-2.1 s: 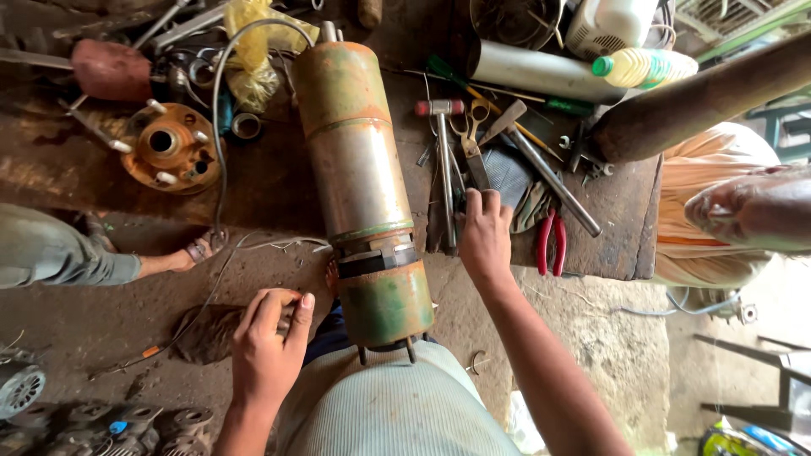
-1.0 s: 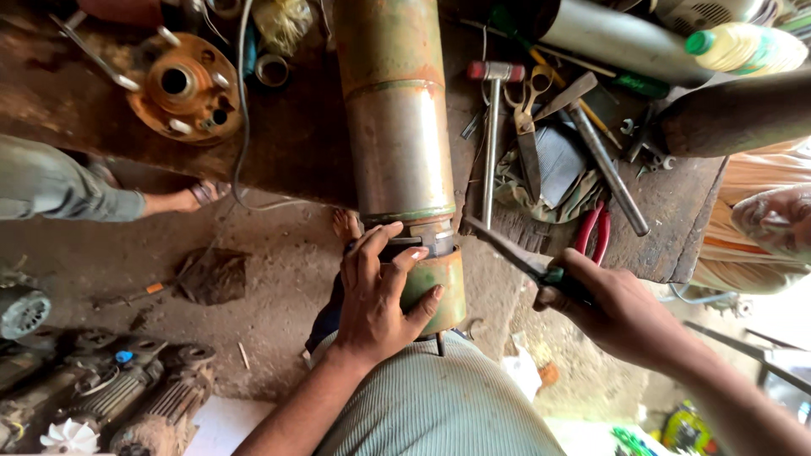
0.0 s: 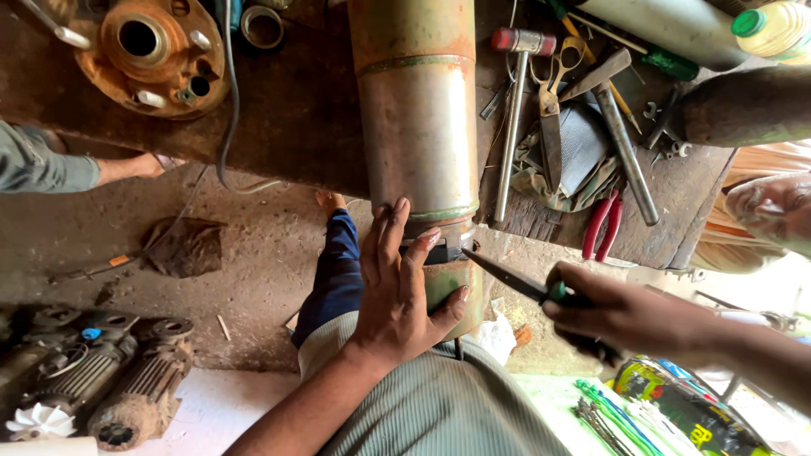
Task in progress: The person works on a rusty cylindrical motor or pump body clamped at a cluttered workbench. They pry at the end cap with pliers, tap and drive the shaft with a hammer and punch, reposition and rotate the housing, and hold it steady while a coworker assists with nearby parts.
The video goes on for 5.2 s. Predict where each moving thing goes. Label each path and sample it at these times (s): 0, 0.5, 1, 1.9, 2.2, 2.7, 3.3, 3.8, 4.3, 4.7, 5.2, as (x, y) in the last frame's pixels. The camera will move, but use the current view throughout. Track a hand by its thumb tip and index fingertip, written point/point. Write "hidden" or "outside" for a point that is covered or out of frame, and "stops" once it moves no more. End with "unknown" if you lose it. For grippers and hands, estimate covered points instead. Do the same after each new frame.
green-handled long-nose pliers: (539, 295) (494, 306) (500, 302) (520, 264) (492, 286) (518, 204) (508, 156) (500, 158) stops
left hand: (468, 288)/(427, 229) (472, 285)/(447, 235) (469, 245)/(456, 238) (455, 243)/(449, 233) (456, 245)/(447, 227) (436, 250)/(449, 236) (345, 240)/(340, 220) (423, 224)/(438, 224) (330, 240)/(328, 240) (328, 247)/(334, 247) (364, 233)/(363, 212)
right hand: (549, 311)/(551, 315) (488, 322)/(495, 299) (501, 327)/(497, 308) (531, 282)/(543, 286) (489, 302)/(496, 290) (504, 233)/(517, 225) (502, 185)/(522, 160) (429, 254)/(423, 234) (773, 340)/(741, 316) (557, 327)/(560, 310) (474, 214)/(454, 187)

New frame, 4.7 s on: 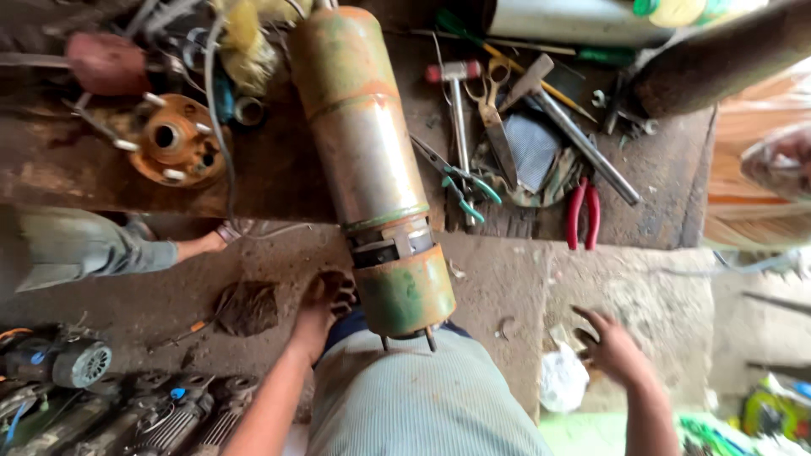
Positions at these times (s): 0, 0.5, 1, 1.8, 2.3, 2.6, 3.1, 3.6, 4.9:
rusty green and steel cylindrical motor: (370, 168) (368, 169) (368, 166) (368, 166) (357, 153) (347, 159) (333, 158) (332, 154) (367, 144)
left hand: (335, 279)/(343, 280) (345, 258)/(348, 241) (347, 254)/(351, 249) (378, 276)/(386, 251) (349, 253)/(368, 229) (355, 262)/(353, 237) (329, 270)/(349, 250) (334, 271)/(347, 244) (378, 236)/(388, 225)
right hand: (578, 332)/(580, 314) (444, 227)/(427, 209) (447, 214)/(424, 213) (444, 250)/(417, 249) (434, 226)/(406, 224) (406, 261)/(422, 222) (383, 259)/(393, 204) (388, 263)/(396, 208) (424, 238)/(441, 196)

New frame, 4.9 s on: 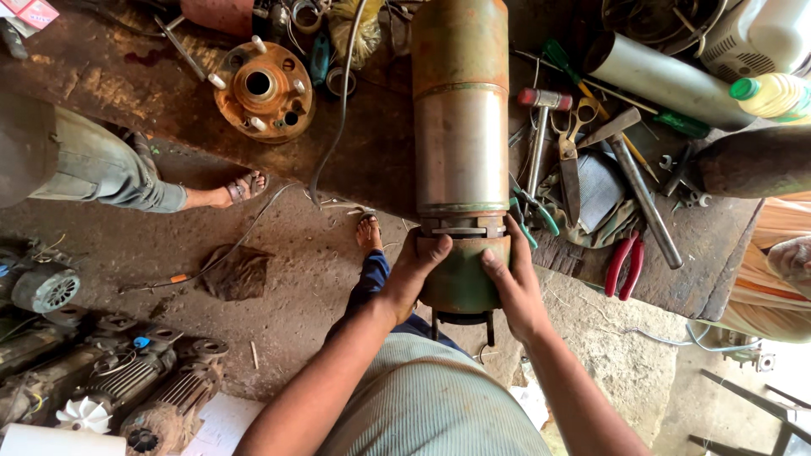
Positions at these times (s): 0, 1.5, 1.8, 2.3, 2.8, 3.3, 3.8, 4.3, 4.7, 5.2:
rusty green and steel cylindrical motor: (461, 149) (455, 154) (459, 159) (455, 186) (454, 184) stops
left hand: (442, 239)/(441, 230) (445, 106)/(416, 56) (475, 22)/outside (470, 58)/(431, 34) (440, 298)/(415, 246) (447, 293)/(417, 241) (436, 281)/(423, 240) (337, 281)/(355, 277) (343, 238)/(359, 239) (351, 174)/(364, 158)
right hand: (487, 253)/(504, 216) (493, 292)/(485, 258) (492, 313)/(484, 266) (489, 338)/(481, 294) (491, 342)/(475, 285) (478, 316)/(477, 267) (486, 314)/(476, 260) (522, 328)/(496, 305) (498, 361)/(489, 338) (483, 375)/(501, 347)

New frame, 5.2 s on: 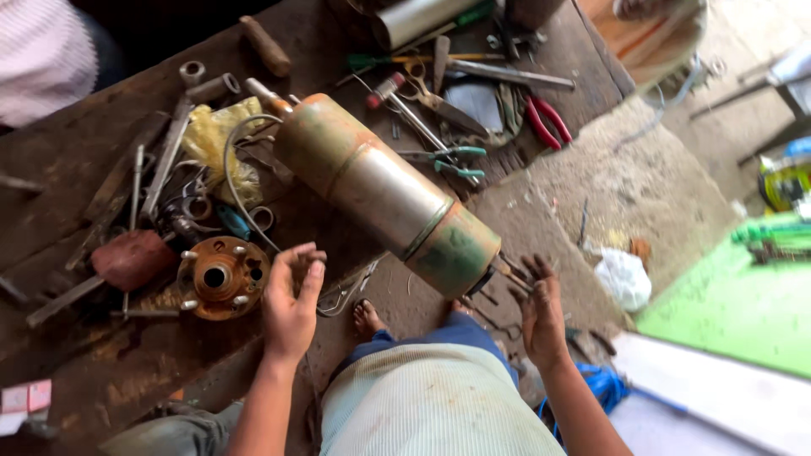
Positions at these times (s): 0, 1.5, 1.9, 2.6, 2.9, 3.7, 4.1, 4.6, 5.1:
rusty green and steel cylindrical motor: (385, 196) (391, 195) (386, 187) (390, 197) (394, 203) (403, 199) (393, 195) (386, 195) (386, 195)
left hand: (320, 266)/(317, 248) (408, 165)/(401, 143) (404, 168)/(396, 147) (307, 76)/(300, 69) (304, 106)/(287, 123) (349, 224)/(345, 222) (431, 291)/(427, 242) (427, 283)/(418, 238) (230, 333)/(189, 321)
right hand: (541, 285)/(533, 257) (462, 299)/(476, 265) (461, 305)/(472, 271) (478, 302)/(491, 289) (471, 303)/(489, 293) (494, 287)/(503, 275) (490, 279)/(495, 252) (498, 268)/(506, 261) (470, 237)/(480, 218)

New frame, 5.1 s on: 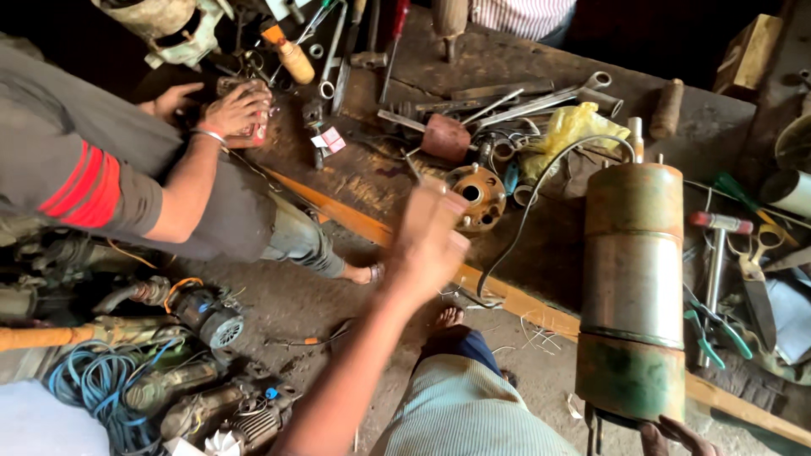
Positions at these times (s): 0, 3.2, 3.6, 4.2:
right hand: (642, 401)/(669, 401) outside outside outside

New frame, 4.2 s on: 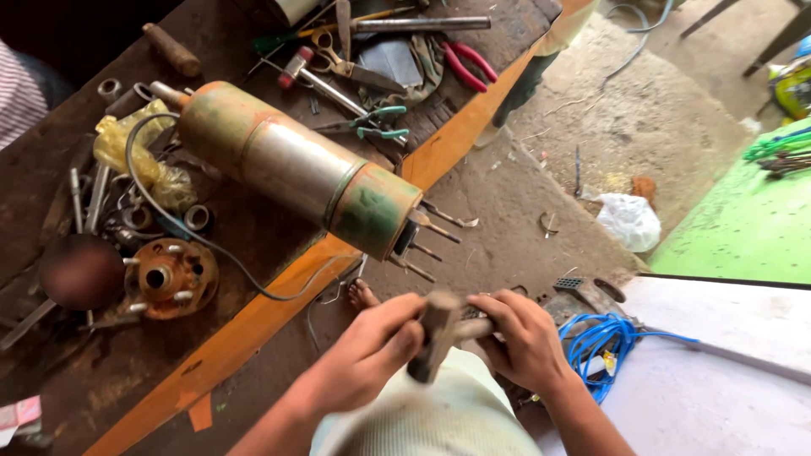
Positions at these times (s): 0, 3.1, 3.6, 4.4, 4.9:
heavy dark-headed hammer: (446, 332) hidden hidden (542, 266) (544, 312)
left hand: (427, 332)/(434, 330) (83, 311)/(66, 308) (87, 188)/(88, 184) (125, 125)/(95, 116) (179, 196)/(184, 182)

